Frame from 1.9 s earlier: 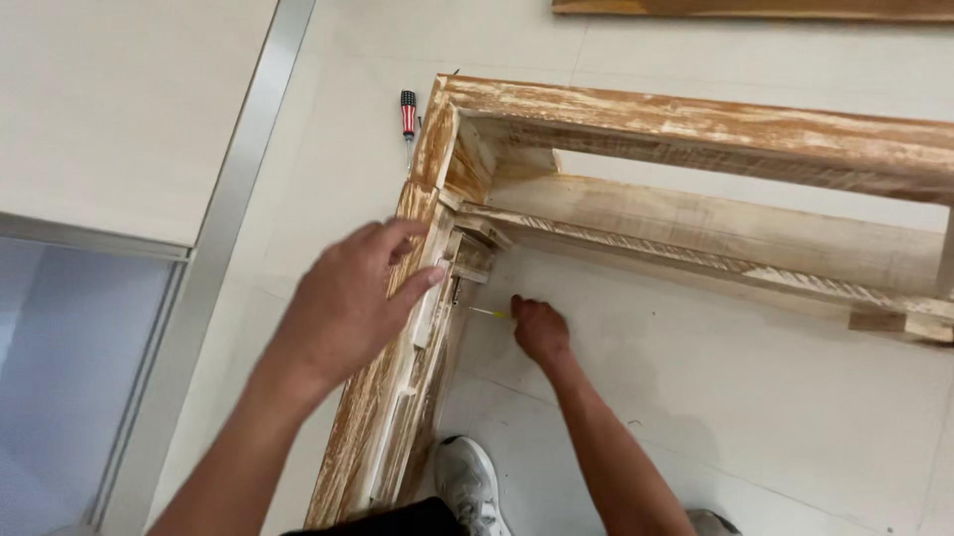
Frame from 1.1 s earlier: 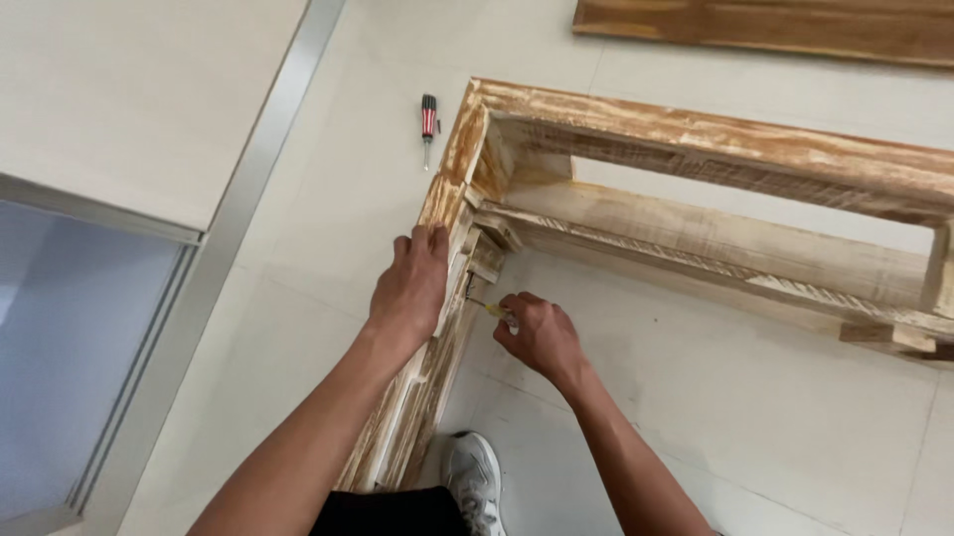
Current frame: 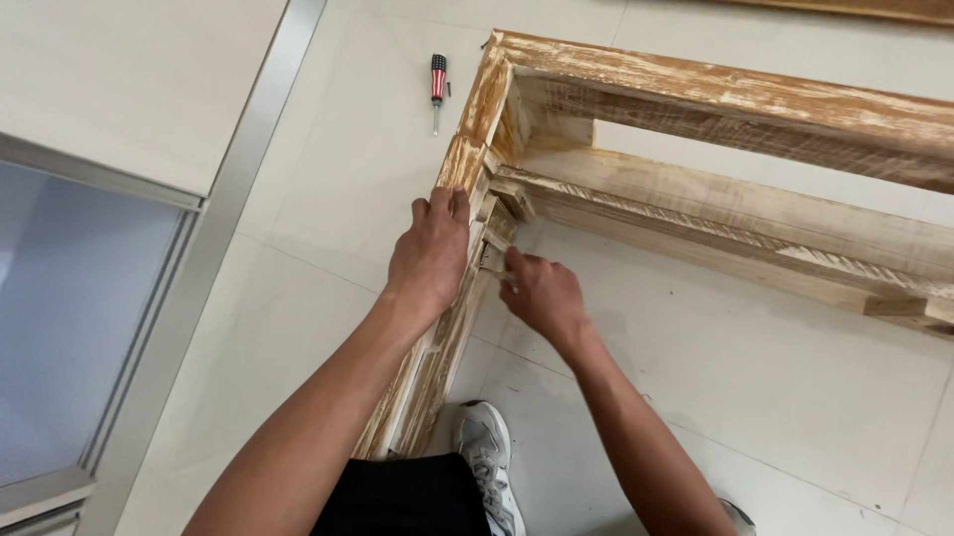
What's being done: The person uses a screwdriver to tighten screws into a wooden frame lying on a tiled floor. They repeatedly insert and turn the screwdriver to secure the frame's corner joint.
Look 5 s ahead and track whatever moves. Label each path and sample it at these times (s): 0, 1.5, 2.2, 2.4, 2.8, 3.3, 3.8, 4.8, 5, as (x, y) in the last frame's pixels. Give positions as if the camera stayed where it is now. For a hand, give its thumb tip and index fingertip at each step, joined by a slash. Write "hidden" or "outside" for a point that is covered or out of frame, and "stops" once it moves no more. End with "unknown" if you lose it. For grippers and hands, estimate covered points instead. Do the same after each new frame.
screwdriver with clear and yellow handle: (502, 275) (511, 280) (518, 280) (515, 282) (513, 282) (496, 281) (514, 284) (536, 272) (517, 281)
left hand: (436, 254)/(457, 204) (433, 255)/(457, 202) (434, 257)/(460, 202) (433, 257)/(459, 204) (432, 258)/(458, 201) (436, 260)/(460, 202) (440, 256)/(461, 201) (517, 400)/(510, 336) (536, 433)/(548, 375)
right hand: (509, 288)/(514, 274) (537, 292)/(527, 284) (524, 300)/(534, 286) (521, 300)/(531, 287) (519, 301)/(528, 285) (503, 295)/(500, 275) (543, 299)/(535, 284) (538, 290)/(540, 283) (525, 301)/(532, 288)

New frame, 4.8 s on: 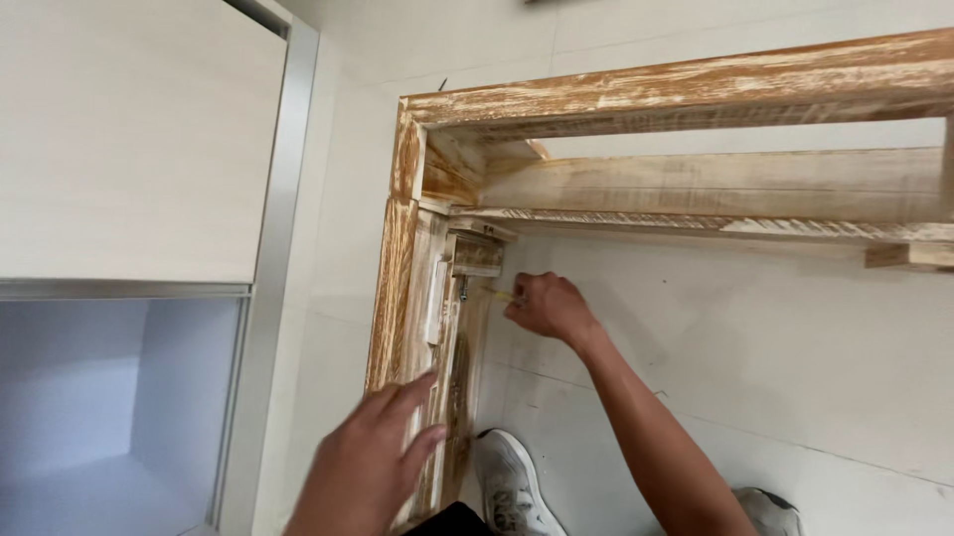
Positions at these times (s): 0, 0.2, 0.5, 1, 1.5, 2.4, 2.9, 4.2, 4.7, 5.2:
screwdriver with clear and yellow handle: (504, 296) (487, 309) (485, 311) (485, 311) (483, 307) (503, 303) (498, 304) (478, 305) (484, 304) (506, 303)
left hand: (459, 433)/(453, 373) (488, 460)/(496, 402) (507, 482)/(531, 417) (513, 493)/(543, 439) (514, 493)/(545, 435) (515, 491)/(526, 444) (496, 496)/(507, 440) (551, 477)/(563, 458) (572, 490)/(585, 464) (555, 492)/(562, 471)
right hand: (507, 314)/(513, 305) (498, 326)/(505, 312) (493, 324)/(502, 310) (495, 317)/(505, 309) (492, 322)/(498, 314) (537, 307)/(526, 300) (519, 310)/(512, 300) (491, 314)/(495, 303) (507, 313)/(505, 300) (523, 307)/(520, 295)

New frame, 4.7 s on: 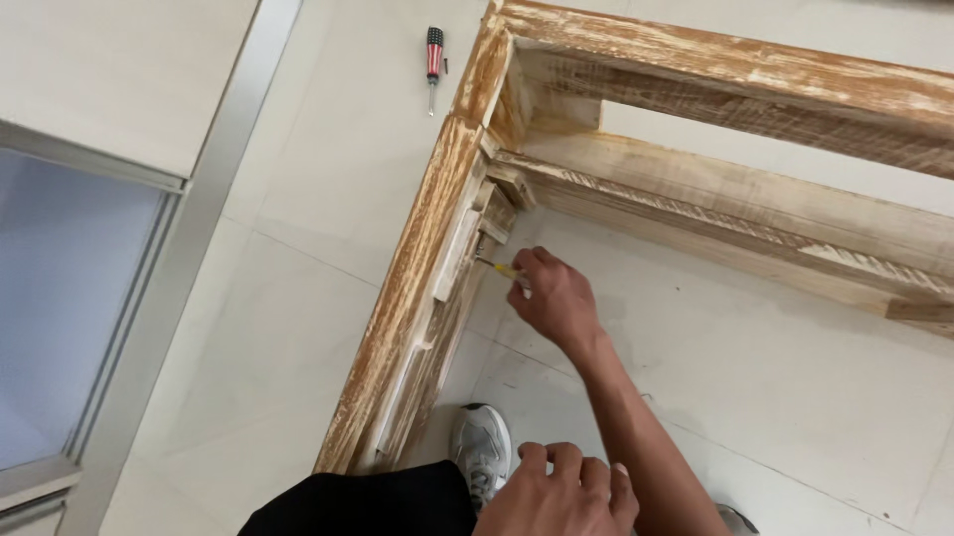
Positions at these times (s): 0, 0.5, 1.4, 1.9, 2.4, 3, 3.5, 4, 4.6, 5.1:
screwdriver with clear and yellow handle: (505, 270) (512, 274) (523, 277) (513, 277) (508, 279) (510, 271) (512, 271) (515, 275) (507, 274) (527, 267)
left hand: (601, 490)/(620, 466) (590, 492)/(609, 472) (582, 502)/(600, 482) (579, 493)/(601, 475) (578, 492)/(596, 472) (579, 489)/(603, 469) (579, 490)/(601, 470) (576, 491)/(599, 471) (567, 496)/(595, 471) (580, 504)/(596, 473)
right hand: (530, 285)/(530, 271) (531, 283)/(529, 269) (544, 298)/(545, 285) (527, 301)/(533, 291) (520, 300)/(529, 291) (520, 283)/(521, 259) (543, 288)/(537, 269) (540, 293)/(540, 277) (537, 293)/(528, 278) (533, 282)/(537, 270)

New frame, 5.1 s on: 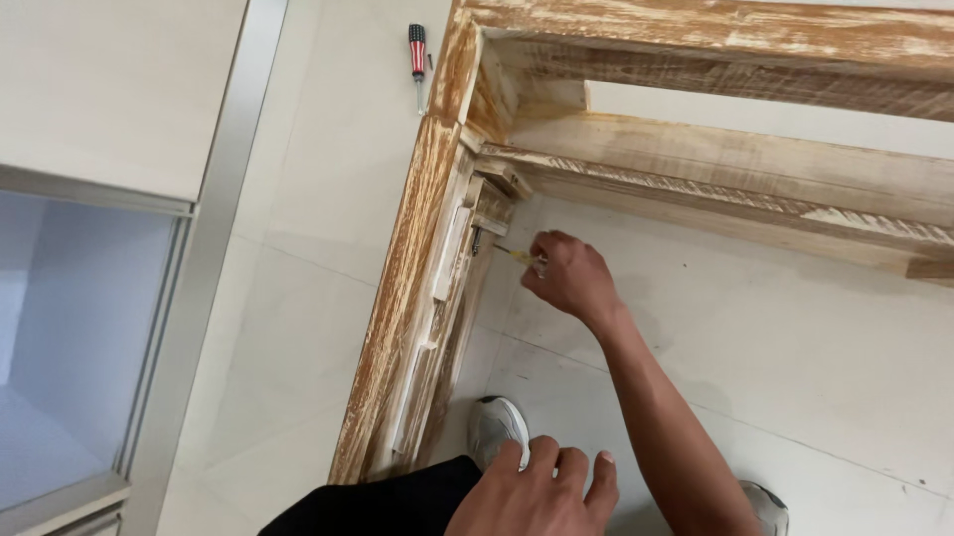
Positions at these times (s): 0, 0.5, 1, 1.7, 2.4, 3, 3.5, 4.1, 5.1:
screwdriver with clear and yellow handle: (522, 256) (501, 265) (506, 263) (511, 259) (504, 264) (538, 282) (512, 261) stops
left hand: (586, 489)/(600, 457) (583, 477)/(600, 458) (506, 274)/(523, 267) (467, 261)/(467, 245) (457, 254)/(462, 253) stops
right hand: (530, 271)/(533, 258) (515, 283)/(520, 269) (492, 270)/(494, 262) (540, 282)/(540, 262) (527, 278)/(526, 266) (539, 274)/(542, 269) (518, 270)/(521, 257) (522, 269)/(525, 255) (519, 271)/(518, 257)

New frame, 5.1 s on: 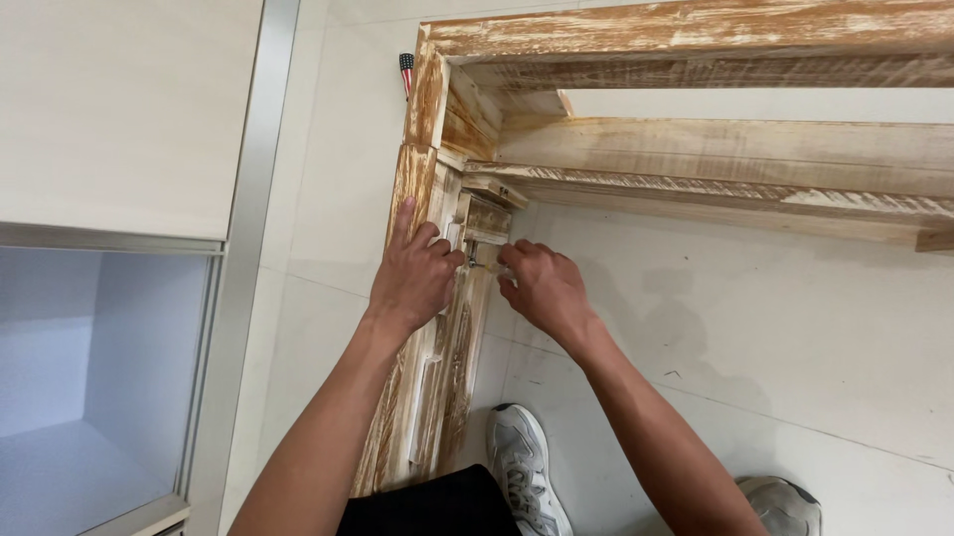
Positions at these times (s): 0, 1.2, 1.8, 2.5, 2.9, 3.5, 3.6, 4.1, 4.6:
screwdriver with clear and yellow handle: (499, 270) (525, 267) (493, 263) (478, 268) (480, 267) (498, 268) (506, 268) (517, 272) (513, 272)
right hand: (508, 281)/(506, 269) (541, 278)/(538, 261) (499, 273)/(490, 252) (487, 279)/(472, 259) (490, 276)/(475, 257) (524, 281)/(519, 264) (533, 283)/(528, 266) (546, 289)/(535, 265) (542, 289)/(534, 274)

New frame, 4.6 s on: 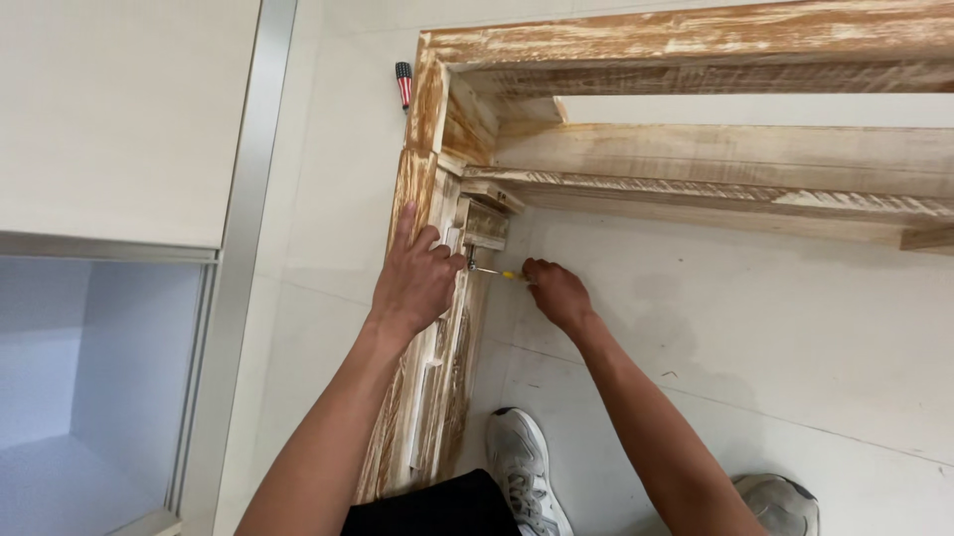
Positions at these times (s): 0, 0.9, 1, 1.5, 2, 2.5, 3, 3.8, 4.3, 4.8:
screwdriver with clear and yellow handle: (510, 274) (531, 259) (530, 270) (534, 238) (494, 319) hidden hidden (592, 278) (534, 280) (494, 270)
left hand: (452, 273)/(458, 270) (453, 270)/(458, 265) (455, 268)/(459, 264) (442, 290)/(442, 252) (416, 350)/(374, 307) (385, 350)/(349, 305) (396, 356)/(382, 320) (439, 382)/(406, 338) (418, 350)/(386, 319) (408, 252)/(402, 246)
right hand: (539, 290)/(531, 275) (526, 248)/(545, 237) (520, 243)/(543, 228) (527, 236)/(540, 214) (526, 282)/(517, 263) (663, 169)/(660, 166) unknown

